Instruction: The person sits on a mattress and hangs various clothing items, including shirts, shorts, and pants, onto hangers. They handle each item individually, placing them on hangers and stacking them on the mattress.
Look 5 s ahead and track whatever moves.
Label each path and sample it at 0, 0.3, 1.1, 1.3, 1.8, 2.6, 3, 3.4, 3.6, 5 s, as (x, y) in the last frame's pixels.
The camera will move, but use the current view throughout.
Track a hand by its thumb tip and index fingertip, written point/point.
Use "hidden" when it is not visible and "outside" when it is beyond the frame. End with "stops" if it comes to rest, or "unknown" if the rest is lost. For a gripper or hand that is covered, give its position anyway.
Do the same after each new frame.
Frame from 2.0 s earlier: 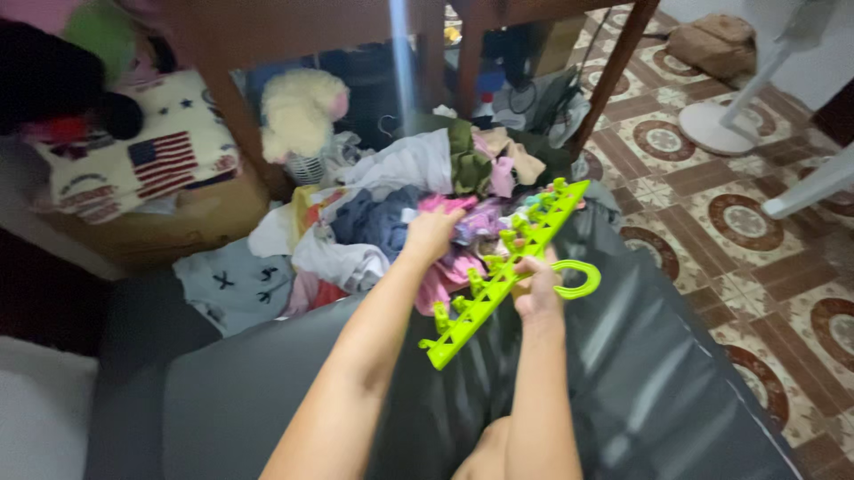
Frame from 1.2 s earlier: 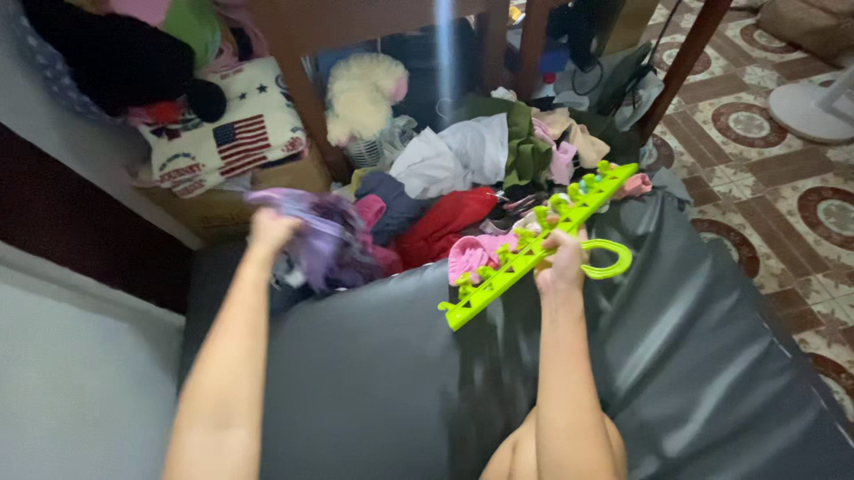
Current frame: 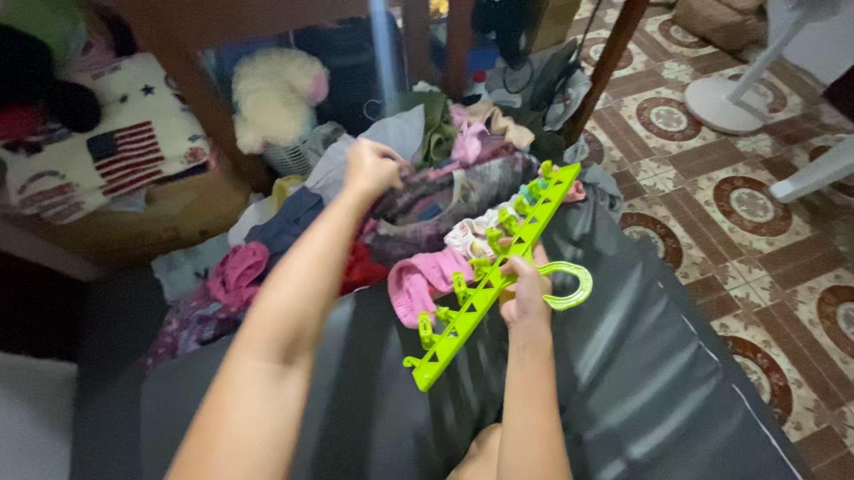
lime green clip hanger: (496, 273) (525, 270) (448, 267) (361, 262) outside (254, 307) (452, 345) (434, 388) (429, 421) (434, 389)
purple cartoon print T-shirt: (447, 207) (402, 184) (300, 289) stops
black plastic hanger: (407, 187) (338, 169) hidden hidden hidden hidden (237, 288) stops
pink floral garment: (574, 192) (543, 152) (514, 151) (423, 116) outside outside outside outside outside outside
mint green shorts: (524, 203) (529, 178) (490, 188) (425, 173) outside outside outside outside stops
white garment with floral ruffle: hidden hidden (468, 235) (397, 247) (77, 369) outside (187, 440) outside stops
off-white garment: (478, 232) (483, 222) (404, 257) (349, 278) (256, 284) (239, 336) (331, 332) (283, 406) stops
pink pants: (427, 283) (433, 288) (382, 327) (375, 346) (285, 331) (340, 272) (390, 304) (360, 353) stops
bunch of pink and dark clothes on hangers: (447, 173) (407, 105) (340, 168) stops
left hand: (401, 174)/(404, 164) (319, 148)/(321, 127) (340, 262)/(327, 219) (387, 305)/(388, 263) (301, 314)/(320, 296) (231, 395)/(222, 357) (357, 453)/(351, 433) outside outside outside
right hand: (505, 269)/(519, 226) (535, 273)/(544, 223) (447, 280)/(444, 210) (370, 290)/(362, 218) (32, 430)/outside (307, 299)/(262, 301) (484, 340)/(467, 304) (508, 413)/(509, 395) outside outside/(362, 475)

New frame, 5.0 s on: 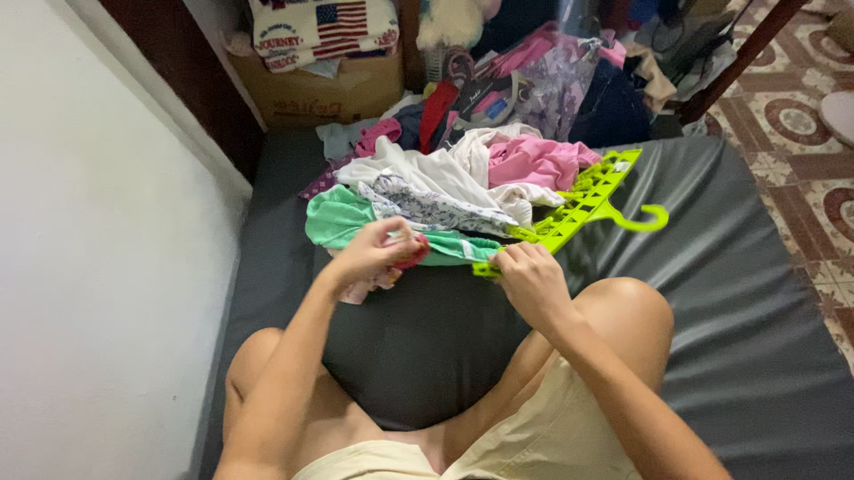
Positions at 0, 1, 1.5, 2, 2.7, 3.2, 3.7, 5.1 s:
pink floral garment: (380, 269) (475, 323) stops
mint green shorts: (354, 224) (354, 224) (364, 241) (358, 239) (354, 230) (286, 251) (377, 291) (488, 302)
left hand: (418, 244)/(411, 245) (482, 268)/(475, 263) (469, 266)/(475, 256) (460, 258)/(463, 252) (393, 213)/(400, 200) (357, 205)/(361, 186) (486, 303)/(475, 285) (486, 237)/(495, 228)
right hand: (500, 277)/(500, 266) (523, 267)/(523, 263) (497, 262)/(505, 271) (503, 264)/(510, 260) (519, 279)/(521, 267) (515, 283)/(517, 270) (524, 274)/(522, 265) (522, 254)/(527, 242)

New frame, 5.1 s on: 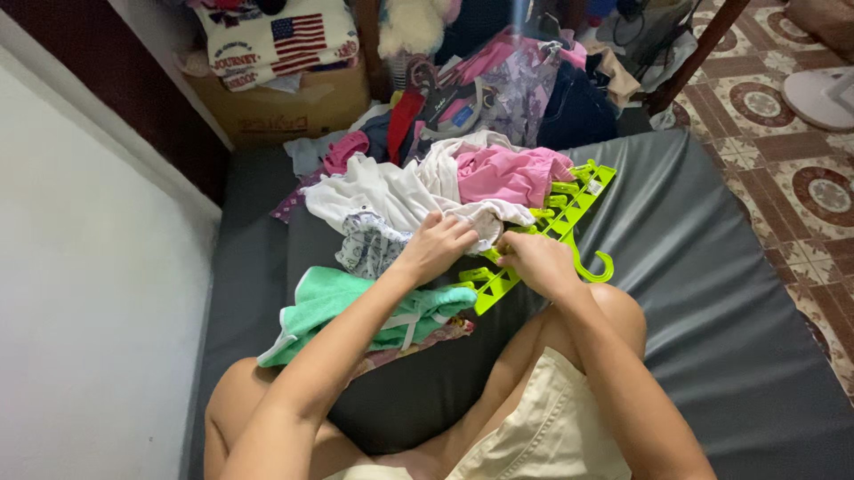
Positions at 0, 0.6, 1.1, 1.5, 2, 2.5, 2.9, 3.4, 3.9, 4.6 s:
lime green clip hanger: (550, 233) (554, 228) (549, 232) (557, 233) (555, 233) (543, 238) (546, 243) (548, 246) (540, 256) (539, 256)
white garment with floral ruffle: (374, 213) (312, 190) (284, 306) (343, 320) (357, 328) stops
off-white garment: (460, 184) (460, 184) (460, 184) (460, 184) (453, 190) (451, 186) (453, 184) (450, 194) (450, 199) (450, 206)
left hand: (462, 247)/(470, 238) (231, 140)/(260, 151) (395, 244)/(390, 227) (459, 302)/(454, 273) (488, 237)/(505, 223) (485, 237)/(497, 227) (455, 220)/(477, 211) (534, 229)/(521, 204) (517, 230)/(510, 228) (480, 197)/(479, 200)
right hand: (498, 261)/(503, 249) (513, 267)/(516, 254) (512, 269)/(512, 257) (524, 258)/(522, 251) (522, 246)/(517, 235) (514, 260)/(513, 251) (524, 264)/(522, 252) (569, 219)/(555, 208) (538, 226)/(525, 215) (534, 241)/(529, 223)

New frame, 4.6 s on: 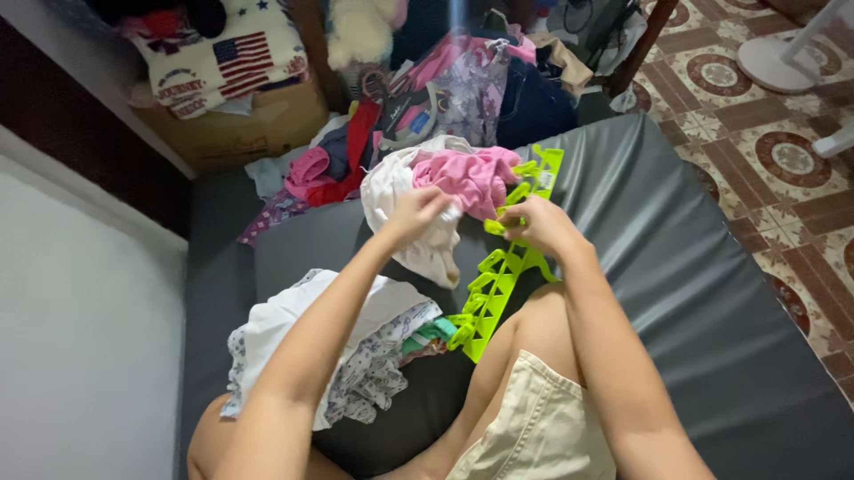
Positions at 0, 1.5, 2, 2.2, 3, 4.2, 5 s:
off-white garment: (414, 216) (344, 253) (370, 298) stops
pink pants: (467, 177) (467, 177) (467, 177) (467, 177) (464, 203) (448, 205) (449, 199)
left hand: (447, 200)/(447, 204) (257, 245)/(217, 234) (334, 278)/(325, 275) (418, 230)/(409, 220) (514, 193)/(511, 183) (475, 237)/(476, 222) (476, 225)/(477, 206)
right hand: (506, 239)/(500, 221) (446, 190)/(418, 196) (476, 231)/(482, 231) (528, 185)/(529, 190) (535, 179)/(547, 172) (519, 220)/(526, 214) (526, 221)/(529, 211)

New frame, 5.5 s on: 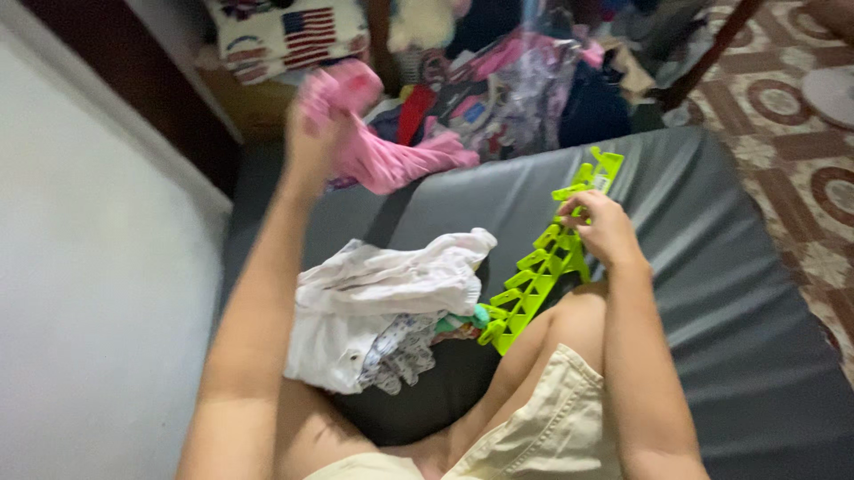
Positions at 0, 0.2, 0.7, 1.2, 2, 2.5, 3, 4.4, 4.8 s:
lime green clip hanger: (555, 251) (554, 252) (552, 249) (518, 210) (239, 235) (234, 302) (217, 317) stops
purple cartoon print T-shirt: (507, 109) (507, 109) (507, 109) (507, 109) (507, 109) (507, 109) (507, 109) (512, 134) (545, 124)
black plastic hanger: (460, 96) (460, 96) (460, 96) (460, 96) (460, 96) (460, 96) (460, 96) (473, 103) (523, 74)
pink pants: (374, 136) (244, 123) (372, 324) (374, 309) (393, 313) (393, 313) (393, 313) (381, 225) (395, 229)
left hand: (350, 111)/(344, 98) (187, 63)/(158, 26) (472, 270)/(472, 231) (477, 244)/(469, 222) (284, 250)/(288, 237) (237, 323)/(237, 321) (270, 255)/(253, 249) (440, 225)/(433, 172) (440, 163)/(426, 162)
right hand: (565, 221)/(566, 211) (565, 222)/(566, 212) (547, 246)/(574, 269) (519, 225)/(541, 238) (237, 233)/(247, 233) unknown

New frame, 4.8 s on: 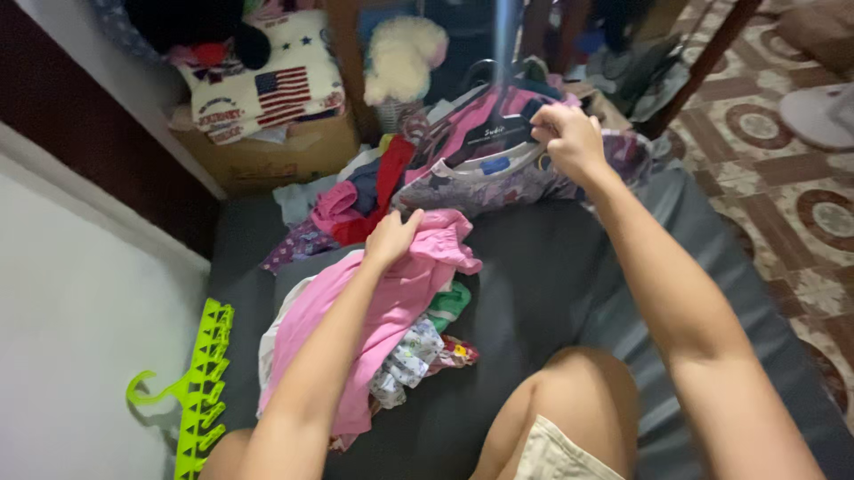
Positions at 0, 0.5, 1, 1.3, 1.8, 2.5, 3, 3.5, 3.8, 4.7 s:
purple cartoon print T-shirt: (520, 180) (527, 137) (447, 251) (395, 364) (393, 420) (400, 415) (406, 408) (408, 402) (400, 410) (392, 411)
black plastic hanger: (494, 133) (621, 39) (560, 94) (459, 192) (438, 255) (478, 251) (455, 249) (445, 259) (432, 263) (455, 234)
pink pants: (367, 313) (295, 350) stops
left hand: (419, 220)/(405, 216) (489, 178)/(490, 173) (374, 249)/(388, 232) (314, 358)/(310, 353) (361, 308)/(344, 287) (323, 315)/(309, 311) (323, 315)/(316, 310) (340, 314)/(327, 325) (339, 310)/(328, 313) (317, 319)/(306, 316)
right hand: (535, 133)/(537, 126) (653, 87)/(650, 88) (585, 148)/(586, 151) (493, 211)/(492, 209) (463, 264)/(456, 253) (496, 254)/(493, 244) (483, 258)/(481, 242) (492, 252)/(494, 247) (466, 247)/(479, 243) (400, 278)/(391, 267)

